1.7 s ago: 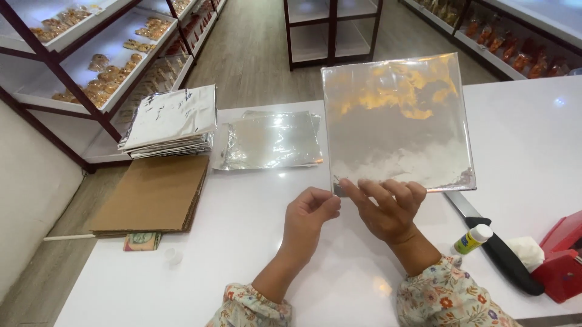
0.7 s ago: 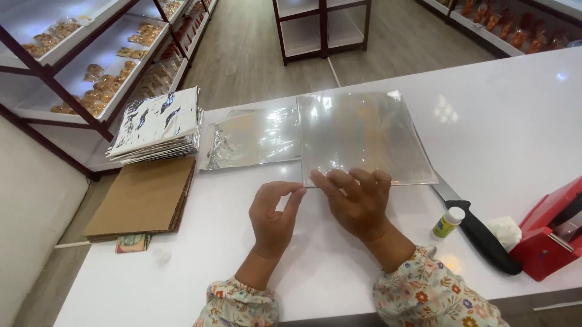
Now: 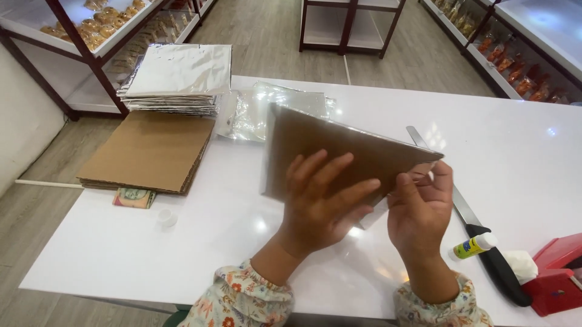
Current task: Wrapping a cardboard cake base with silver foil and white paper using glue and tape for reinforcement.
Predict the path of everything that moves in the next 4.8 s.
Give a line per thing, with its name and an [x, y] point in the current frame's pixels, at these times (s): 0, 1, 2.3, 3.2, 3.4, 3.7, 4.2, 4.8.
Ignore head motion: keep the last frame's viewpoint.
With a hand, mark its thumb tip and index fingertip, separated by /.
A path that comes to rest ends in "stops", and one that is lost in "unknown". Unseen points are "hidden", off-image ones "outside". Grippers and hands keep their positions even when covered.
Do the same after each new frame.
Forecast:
silver foil-wrapped cake board: [341, 159] [331, 193] [329, 196] [319, 196] [317, 198] [314, 202] [412, 138] [384, 135]
left hand: [373, 208]/[375, 184] [384, 211]/[393, 192] [382, 211]/[388, 190] [344, 173]/[342, 154] [348, 177]/[347, 158] [371, 200]/[370, 176] [344, 194]/[356, 168] [331, 164]/[332, 153]
right hand: [412, 180]/[424, 163] [405, 171]/[390, 174] [399, 168]/[387, 175] [387, 171]/[377, 168] [379, 176]/[373, 172] [377, 176]/[369, 171] [379, 195]/[382, 193] [342, 197]/[341, 191]

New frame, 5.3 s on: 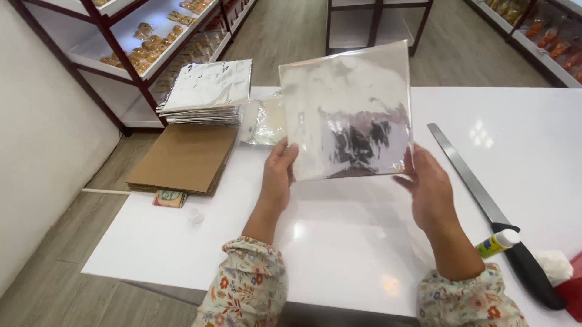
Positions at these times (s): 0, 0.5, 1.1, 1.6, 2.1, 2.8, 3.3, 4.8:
silver foil-wrapped cake board: [348, 114] [345, 120] [355, 142] [355, 168] [354, 176] [362, 170] [341, 161] [400, 46]
left hand: [293, 147]/[295, 138] [291, 146]/[293, 137] [304, 147]/[308, 139] [294, 148]/[294, 136] [290, 151]/[290, 148] [323, 164]/[318, 153] [303, 156]/[299, 149] [327, 186]/[332, 188]
right hand: [420, 156]/[407, 146] [397, 157]/[391, 147] [411, 155]/[407, 145] [423, 158]/[419, 156] [446, 160]/[435, 153] [417, 160]/[423, 143] [391, 179]/[387, 168] [418, 105]/[428, 97]

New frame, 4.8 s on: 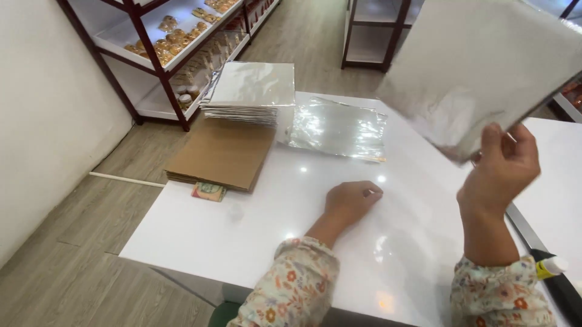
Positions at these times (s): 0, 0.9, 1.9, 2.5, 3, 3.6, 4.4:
silver foil-wrapped cake board: [482, 68] [263, 86] stops
cardboard square printed AIR CONDITIONER: [224, 152] [226, 149] [455, 123] [474, 126] [523, 112] outside [425, 145]
foil sheet with white paper backing: [336, 129] [336, 129] [344, 128] [355, 129] [360, 132] [385, 78] [395, 258]
left hand: [377, 195]/[380, 197] [356, 189]/[357, 188] [337, 157]/[348, 133] [348, 152]/[336, 160] [344, 148]/[340, 151] [323, 106]/[325, 108] [367, 222]/[359, 195]
right hand: [493, 126]/[503, 119] [222, 198]/[228, 158] [467, 176]/[465, 169] [486, 173]/[484, 165] [523, 173]/[520, 161] [559, 176]/[561, 164] [494, 178]/[483, 174]

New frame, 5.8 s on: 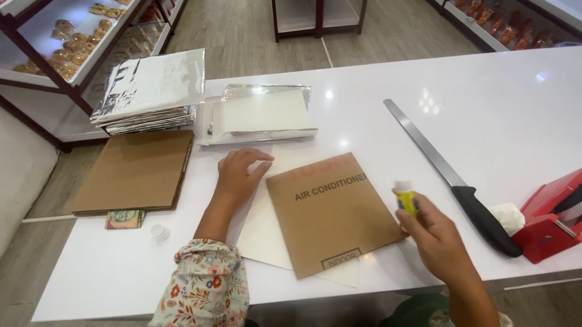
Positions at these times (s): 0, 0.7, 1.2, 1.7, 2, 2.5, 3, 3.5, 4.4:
yellow glue stick: [406, 200] [280, 163] [281, 162] [339, 149] [358, 145] [367, 156] [407, 218] [367, 244] [293, 222]
left hand: [267, 163]/[272, 163] [273, 207]/[257, 167] [275, 210]/[255, 168] [280, 211]/[257, 167] [279, 212]/[264, 160] [318, 230]/[331, 209] [318, 234]/[331, 213] [301, 210]/[329, 212] [261, 170]/[273, 157]
right hand: [401, 213]/[393, 194] [266, 165]/[269, 158] [266, 168]/[271, 160] [324, 151]/[329, 146] [344, 146]/[349, 140] [358, 155]/[361, 149] [394, 219]/[397, 218] [349, 251]/[352, 249] [278, 231]/[280, 223]

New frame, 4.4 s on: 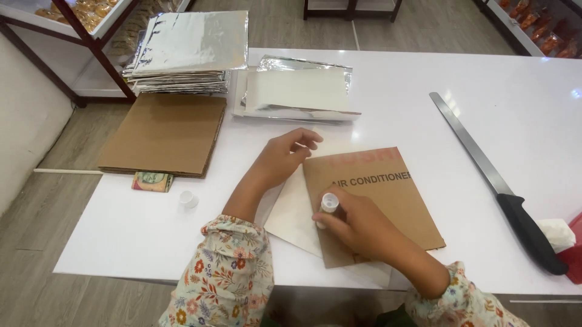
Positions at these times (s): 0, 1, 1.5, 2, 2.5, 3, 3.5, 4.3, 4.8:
cardboard square printed AIR CONDITIONER: [369, 205] [369, 208] [369, 208] [389, 216] [396, 214] [393, 217] [396, 214] [396, 214] [391, 211]
yellow glue stick: [326, 209] [319, 150] [362, 157] [394, 162] [449, 173] [382, 142] [425, 177] [463, 222] [374, 192]
left hand: [304, 151]/[319, 138] [290, 150]/[295, 144] [290, 156]/[297, 152] [387, 213]/[378, 205] [385, 233]/[376, 224] [382, 229]/[375, 221] [385, 232]/[373, 225] [392, 244]/[368, 229] [333, 163]/[324, 163]
right hand: [319, 217]/[320, 209] [312, 156]/[313, 146] [353, 159]/[357, 152] [382, 165]/[384, 160] [442, 176]/[443, 167] [375, 148]/[376, 142] [415, 176]/[418, 170] [450, 225]/[452, 226] [368, 202]/[365, 192]

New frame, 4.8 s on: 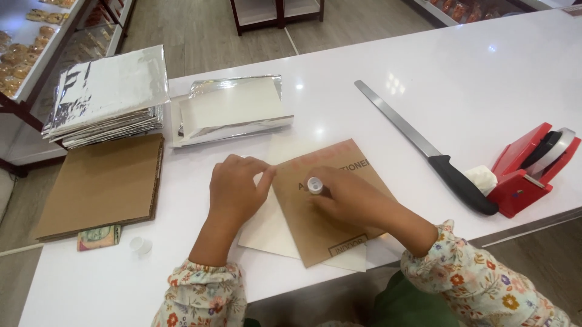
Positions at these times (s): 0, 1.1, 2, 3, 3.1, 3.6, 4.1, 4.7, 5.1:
cardboard square printed AIR CONDITIONER: [337, 200] [354, 203] [353, 202] [354, 204] [354, 204] [344, 203] [343, 202] [308, 196] [307, 195]
yellow glue stick: [316, 187] [366, 231] [461, 188] [403, 185] [395, 198] [333, 206] [380, 173] [311, 155] hidden
left hand: [273, 169]/[268, 171] [285, 190]/[312, 193] [280, 185]/[304, 183] [259, 170]/[266, 167] [263, 171]/[270, 167] [288, 177]/[293, 176] [279, 171]/[283, 169] [275, 170]/[273, 172] [260, 198]/[262, 159]
right hand: [311, 198]/[308, 189] [355, 241]/[355, 235] [469, 191]/[467, 180] [410, 197]/[399, 164] [397, 211]/[391, 196] [335, 211]/[324, 200] [381, 176]/[375, 165] [314, 162]/[309, 153] [316, 162]/[309, 151]

